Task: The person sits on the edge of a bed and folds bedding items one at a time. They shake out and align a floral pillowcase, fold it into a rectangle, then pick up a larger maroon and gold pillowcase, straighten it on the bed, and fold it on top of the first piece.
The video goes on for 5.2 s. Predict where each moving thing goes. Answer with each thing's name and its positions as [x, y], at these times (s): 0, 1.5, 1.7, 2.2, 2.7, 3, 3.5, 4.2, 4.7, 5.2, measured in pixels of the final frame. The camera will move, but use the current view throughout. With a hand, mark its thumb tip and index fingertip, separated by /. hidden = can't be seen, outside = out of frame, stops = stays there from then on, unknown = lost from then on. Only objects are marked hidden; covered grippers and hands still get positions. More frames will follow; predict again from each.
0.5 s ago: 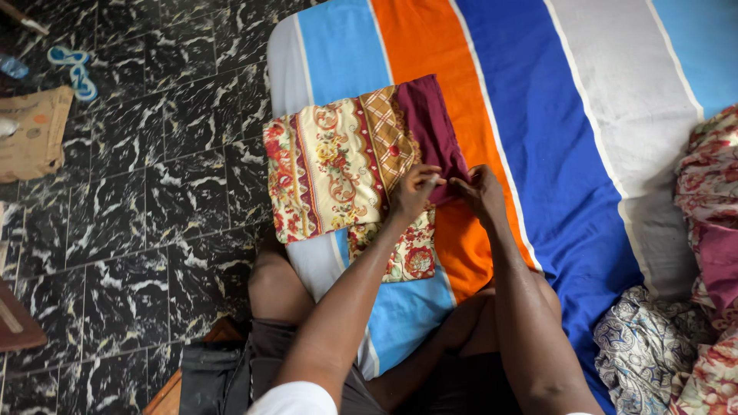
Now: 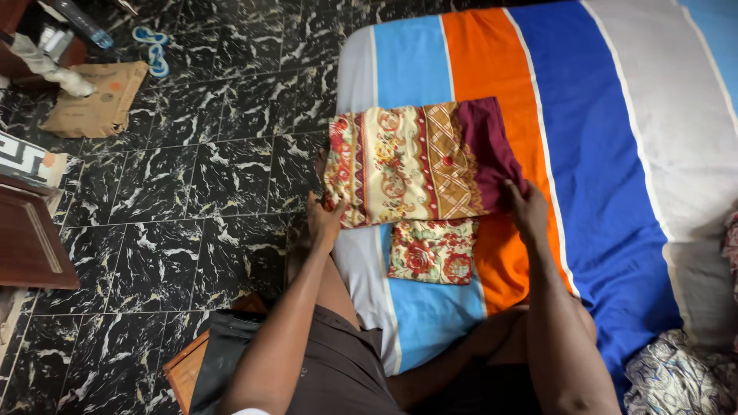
maroon and gold patterned pillowcase: [420, 161] [437, 198] [436, 194] [432, 183] [425, 182] [425, 188] [429, 187] [395, 184] [387, 185] [368, 184]
left hand: [344, 200]/[312, 191] [351, 158]/[346, 166] [340, 150]/[334, 152] [338, 146]/[325, 123] [364, 165]/[355, 141] [341, 169]/[323, 165] [389, 223]/[373, 194] [393, 150]/[382, 147] [356, 144]/[352, 133] [343, 197]/[329, 186]
right hand: [507, 180]/[512, 186] [514, 117]/[520, 129] [521, 109]/[526, 119] [523, 99]/[527, 104] [465, 137]/[474, 111] [475, 141]/[491, 113] [525, 169]/[538, 169] [370, 218]/[367, 194] [354, 241]/[347, 221] [375, 249]/[374, 229]

